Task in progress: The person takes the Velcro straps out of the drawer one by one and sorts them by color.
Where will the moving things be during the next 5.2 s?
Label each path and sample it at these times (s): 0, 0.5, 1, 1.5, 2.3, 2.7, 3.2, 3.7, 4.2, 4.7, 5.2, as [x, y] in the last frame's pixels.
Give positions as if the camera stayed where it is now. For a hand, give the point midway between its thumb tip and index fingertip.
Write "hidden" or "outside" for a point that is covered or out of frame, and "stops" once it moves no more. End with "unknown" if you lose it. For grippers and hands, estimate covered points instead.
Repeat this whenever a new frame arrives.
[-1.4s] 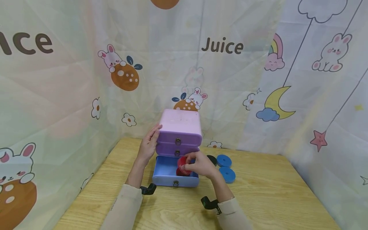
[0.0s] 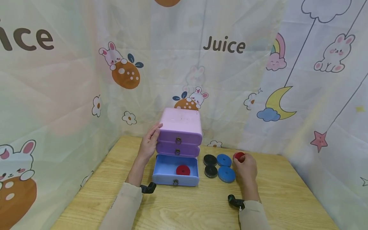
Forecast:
right hand: [240, 161] [239, 164] [238, 165] [238, 164] [226, 146] [215, 146] [196, 154] [186, 163] [185, 170] [182, 173] [182, 176]

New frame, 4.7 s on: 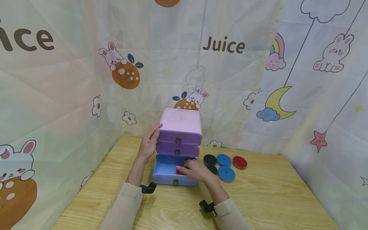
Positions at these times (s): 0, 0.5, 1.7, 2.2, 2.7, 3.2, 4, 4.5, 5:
red rolled Velcro strap: [180, 171] [180, 169] [181, 166] [188, 164] [198, 163] [214, 160] [235, 163] [238, 167] [241, 171]
right hand: [182, 173] [182, 176] [182, 172] [191, 169] [201, 168] [215, 165] [236, 170] [240, 173] [242, 176]

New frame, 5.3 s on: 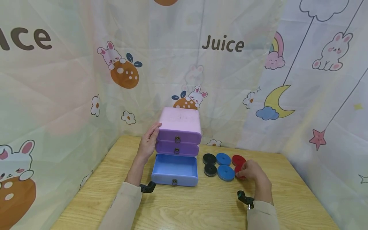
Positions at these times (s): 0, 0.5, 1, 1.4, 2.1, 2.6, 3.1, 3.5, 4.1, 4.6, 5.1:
right hand: [242, 177] [241, 174] [237, 163] [223, 153] [197, 161] [191, 165] [184, 170] [179, 173] [176, 191] [177, 200] [177, 193]

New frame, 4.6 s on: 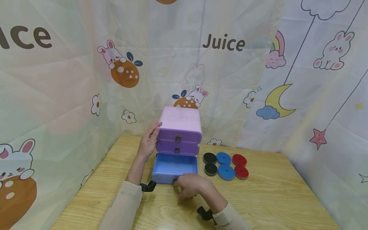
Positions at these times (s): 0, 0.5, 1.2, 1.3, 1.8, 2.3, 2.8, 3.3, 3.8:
blue plastic drawer: [175, 171] [175, 171] [175, 169] [175, 169] [176, 166] [176, 164] [177, 161] stops
right hand: [177, 199] [178, 192] [178, 184] [178, 184] [174, 179] [173, 174] [174, 166] stops

